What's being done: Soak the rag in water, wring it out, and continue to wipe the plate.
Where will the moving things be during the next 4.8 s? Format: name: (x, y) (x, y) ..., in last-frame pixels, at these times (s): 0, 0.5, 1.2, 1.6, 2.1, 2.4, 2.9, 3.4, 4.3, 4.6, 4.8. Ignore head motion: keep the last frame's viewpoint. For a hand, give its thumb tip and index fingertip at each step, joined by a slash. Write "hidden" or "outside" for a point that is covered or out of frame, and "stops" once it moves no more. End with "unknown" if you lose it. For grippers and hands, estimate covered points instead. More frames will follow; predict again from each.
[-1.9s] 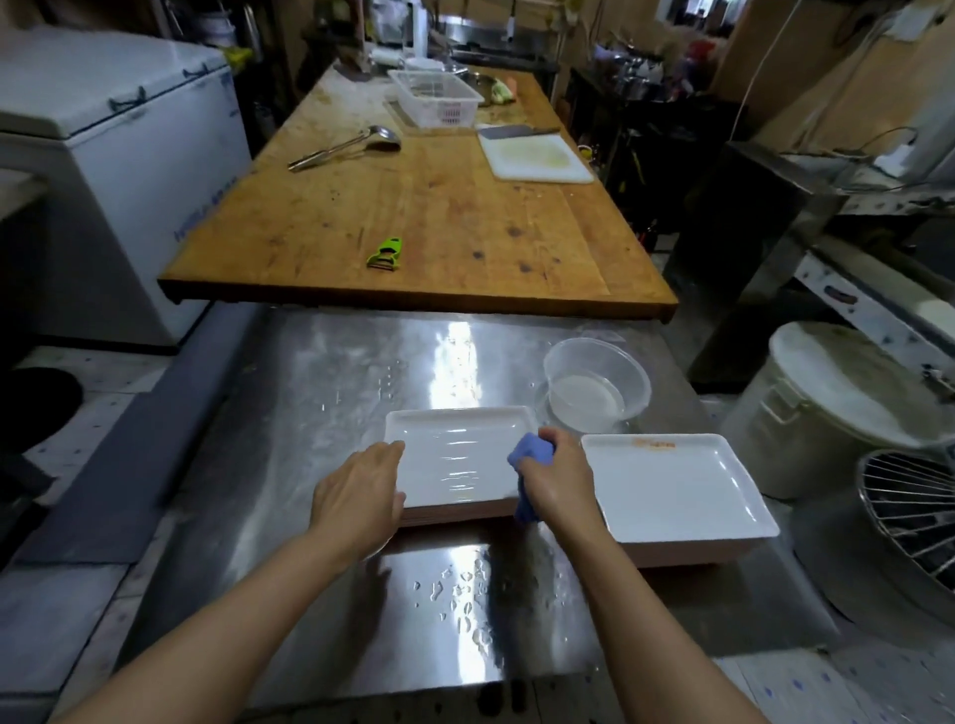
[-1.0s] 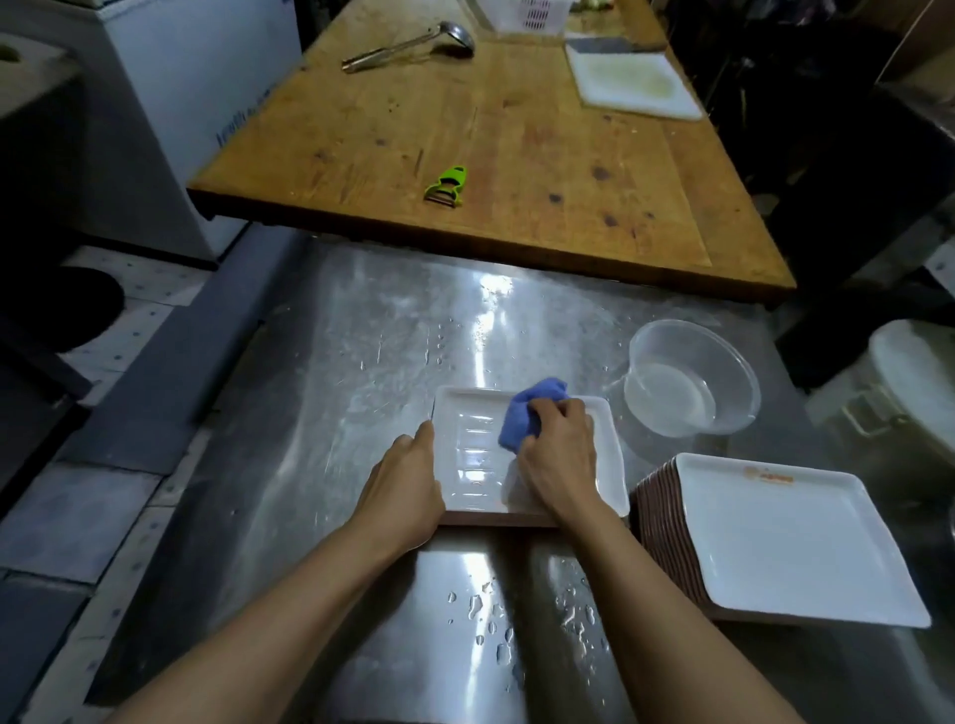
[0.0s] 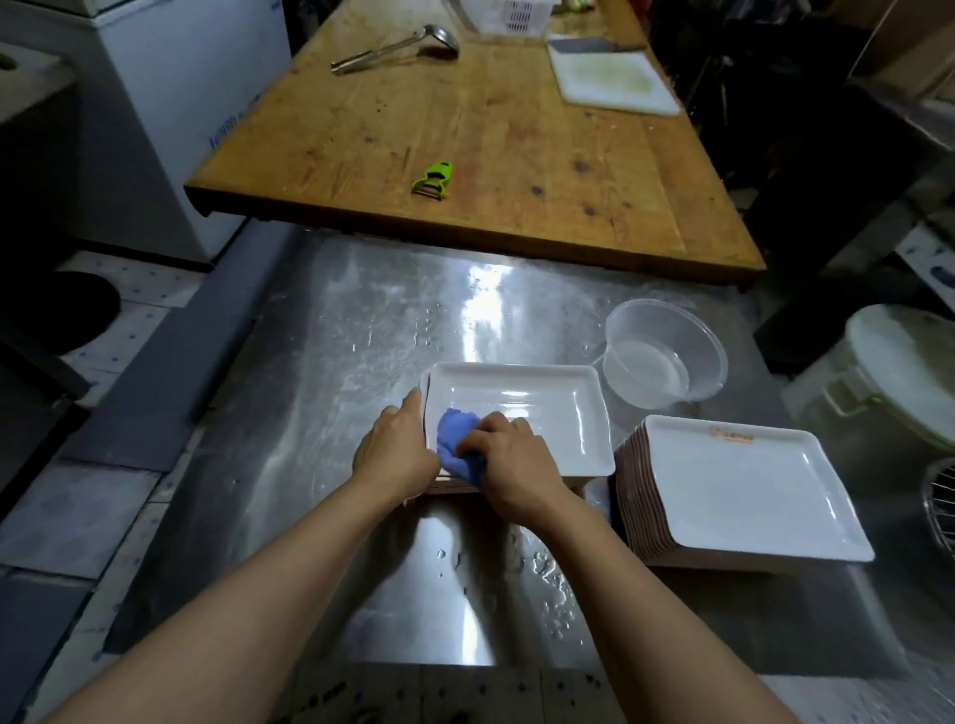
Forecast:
blue rag: (458, 443) (559, 400) (533, 422) (548, 455) (645, 430) (660, 440) (716, 415) (693, 266) (693, 244) (658, 317) (690, 357)
rectangular white plate with red underside: (518, 421) (505, 420) (506, 422) (509, 424) (514, 426) (513, 431) (556, 403) (586, 413) (593, 397) (546, 312) (545, 300)
left hand: (430, 449)/(427, 402) (428, 457)/(421, 383) (424, 461)/(420, 402) (421, 457)/(419, 407) (526, 478)/(510, 455) (499, 463)/(503, 469) (553, 392)/(539, 388) (527, 361)/(555, 366) (502, 344)/(535, 348) (463, 278)/(469, 286) (479, 277)/(491, 261)
right hand: (455, 456)/(453, 444) (571, 395)/(572, 390) (543, 450)/(533, 428) (568, 473)/(559, 443) (661, 459)/(651, 433) (675, 468)/(665, 443) (726, 435)/(726, 400) (704, 330)/(707, 227) (710, 244)/(714, 173) (658, 340)/(679, 247) (687, 364)/(710, 286)

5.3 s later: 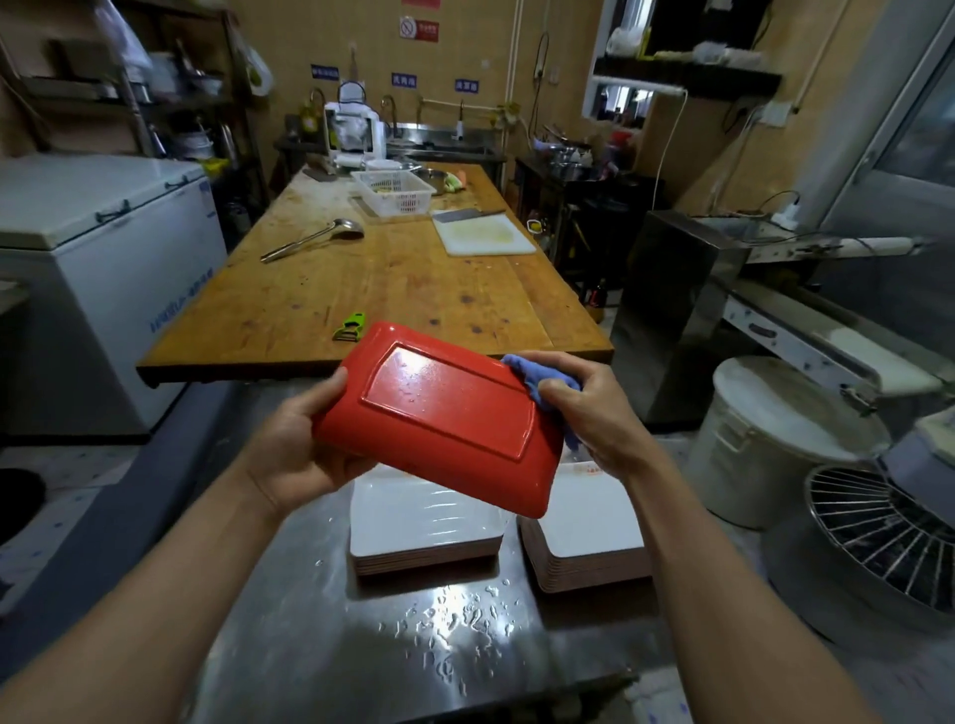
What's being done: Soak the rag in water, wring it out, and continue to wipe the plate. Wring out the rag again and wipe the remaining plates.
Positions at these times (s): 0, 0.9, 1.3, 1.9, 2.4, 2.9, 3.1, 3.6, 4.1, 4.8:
blue rag: (543, 382) (437, 409) (390, 374) (533, 393) (619, 456) (713, 563) (697, 579) (641, 580) (625, 573) (507, 440)
rectangular white plate with red underside: (445, 417) (456, 410) (440, 420) (447, 434) (483, 415) (614, 488) (630, 501) (617, 507) (610, 502) (603, 499)
left hand: (345, 364)/(386, 382) (361, 397)/(396, 401) (360, 409)/(398, 406) (358, 436)/(389, 427) (442, 453)/(450, 432) (575, 500)/(578, 505) (565, 504)/(575, 499) (499, 501)/(512, 468) (490, 511)/(498, 489) (473, 434)/(461, 429)
right hand: (542, 384)/(513, 358) (426, 458)/(426, 413) (372, 406)/(370, 357) (529, 389)/(528, 388) (624, 439)/(613, 444) (664, 506)/(650, 521) (674, 532)/(669, 550) (643, 551)/(637, 563) (626, 531)/(628, 551) (513, 417)/(489, 402)

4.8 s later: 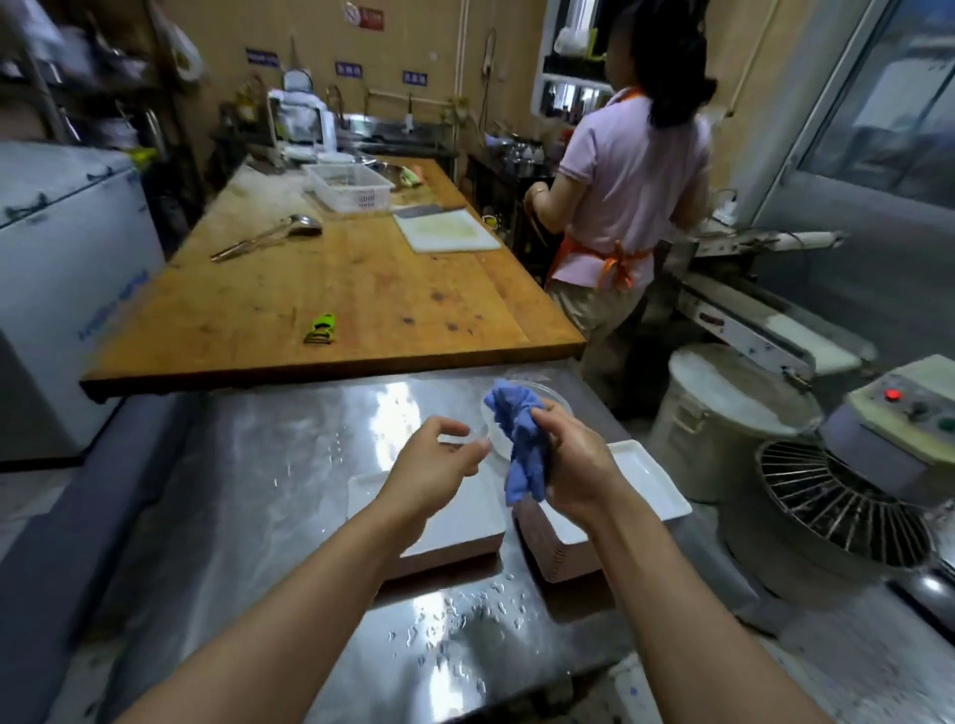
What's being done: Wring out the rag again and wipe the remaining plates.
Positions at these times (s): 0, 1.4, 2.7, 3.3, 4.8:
blue rag: (521, 437) (536, 377) (530, 395) (529, 396) (532, 405)
left hand: (489, 434)/(473, 429) (522, 361)/(530, 373) (530, 398)/(522, 391) (529, 398)/(516, 397) (516, 396)/(516, 394)
right hand: (525, 414)/(501, 401) (535, 359)/(540, 373) (524, 392)/(530, 394) (523, 380)/(530, 394) (525, 394)/(530, 399)

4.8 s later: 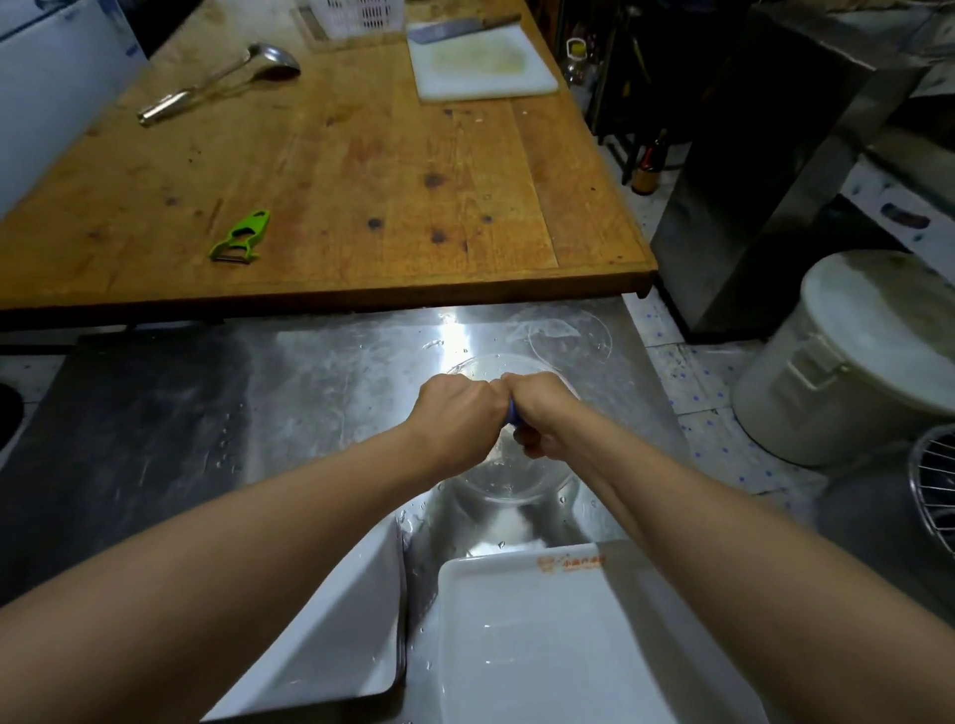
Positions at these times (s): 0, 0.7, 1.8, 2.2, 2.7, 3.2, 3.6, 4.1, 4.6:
blue rag: (512, 412) (495, 391) (508, 406) (506, 399) (506, 393) (474, 408) (275, 542) outside outside
left hand: (482, 397)/(489, 388) (512, 371)/(507, 408) (498, 401)/(485, 391) (503, 416)/(480, 392) (472, 383)/(486, 397) (453, 343)/(461, 394) (195, 496)/(185, 516) outside outside
right hand: (505, 388)/(507, 404) (508, 346)/(485, 370) (521, 399)/(513, 409) (520, 390)/(505, 391) (540, 397)/(536, 364) (532, 352)/(507, 324) (283, 425)/(255, 383) outside outside

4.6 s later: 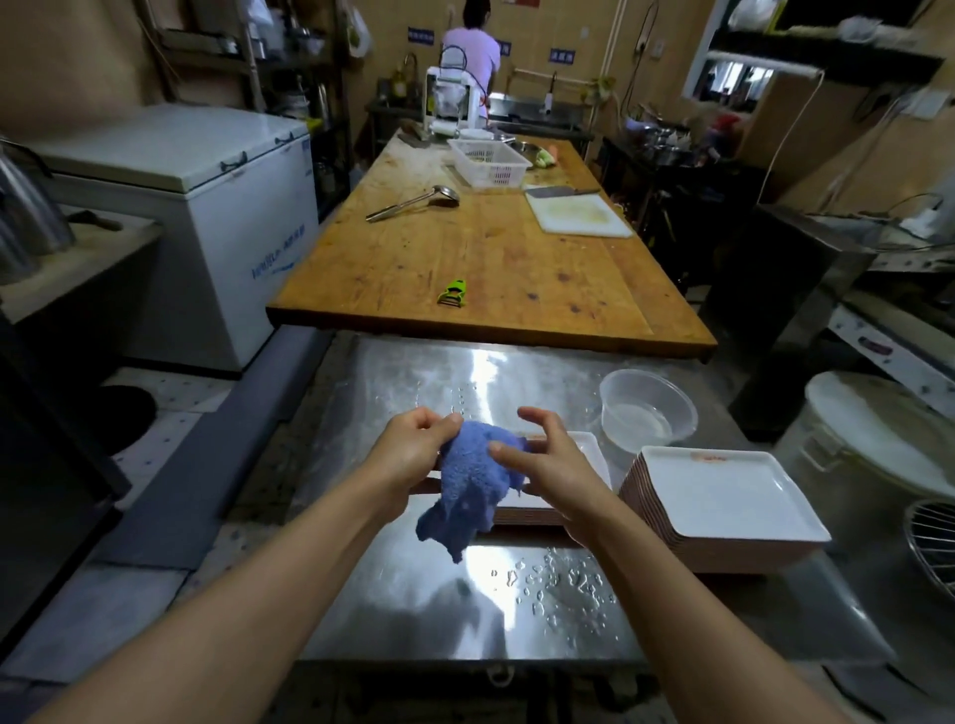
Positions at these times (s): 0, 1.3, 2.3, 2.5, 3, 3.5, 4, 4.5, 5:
blue rag: (472, 482) (574, 475) (482, 476) (487, 490) (575, 481) (541, 436) (492, 490) (574, 481) (579, 446)
rectangular white plate with red underside: (515, 470) (515, 470) (541, 474) (539, 473) (537, 476) (537, 475) (538, 472) (535, 473) (528, 472)
left hand: (459, 412)/(454, 435) (470, 484)/(453, 451) (468, 488)/(477, 446) (465, 489)/(475, 439) (478, 493)/(472, 451) (474, 492)/(479, 449) (473, 484)/(478, 449) (468, 486)/(478, 452) (547, 492)/(543, 491)
right hand: (485, 450)/(508, 411) (564, 507)/(566, 461) (488, 492)/(481, 474) (499, 500)/(486, 488) (587, 492)/(578, 476) (536, 461)/(531, 434) (502, 512)/(489, 494) (591, 486)/(578, 475) (594, 452)/(586, 432)

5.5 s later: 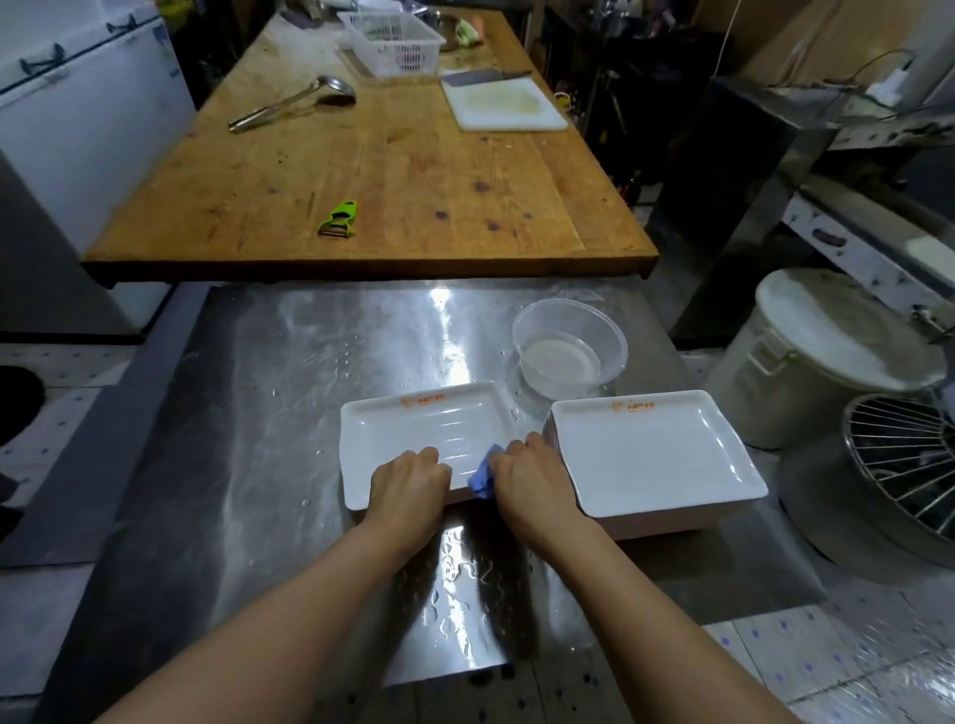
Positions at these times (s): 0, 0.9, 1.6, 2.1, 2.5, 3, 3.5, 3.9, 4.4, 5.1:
blue rag: (485, 472) (576, 369) (350, 232) (473, 256) (499, 302) (582, 377) (557, 317) (522, 364) (361, 320) (604, 372)
rectangular white plate with red underside: (427, 442) (453, 390) (391, 428) (406, 397) (431, 377) (451, 349) (444, 363) (429, 345) (457, 374) (462, 378)
left hand: (425, 480)/(429, 481) (404, 369)/(403, 383) (315, 360)/(334, 375) (313, 360)/(328, 369) (349, 350)/(355, 360) (334, 296)/(372, 305) (314, 288)/(343, 301) (304, 300)/(327, 308) (316, 318)/(379, 320) (340, 362)/(378, 360)
right hand: (497, 463)/(496, 455) (598, 376)/(573, 331) (339, 245)/(331, 189) (482, 245)/(483, 207) (496, 321)/(509, 289) (554, 352)/(564, 312) (566, 316)/(542, 282) (522, 414)/(507, 340) (343, 358)/(333, 284) (608, 348)/(584, 363)

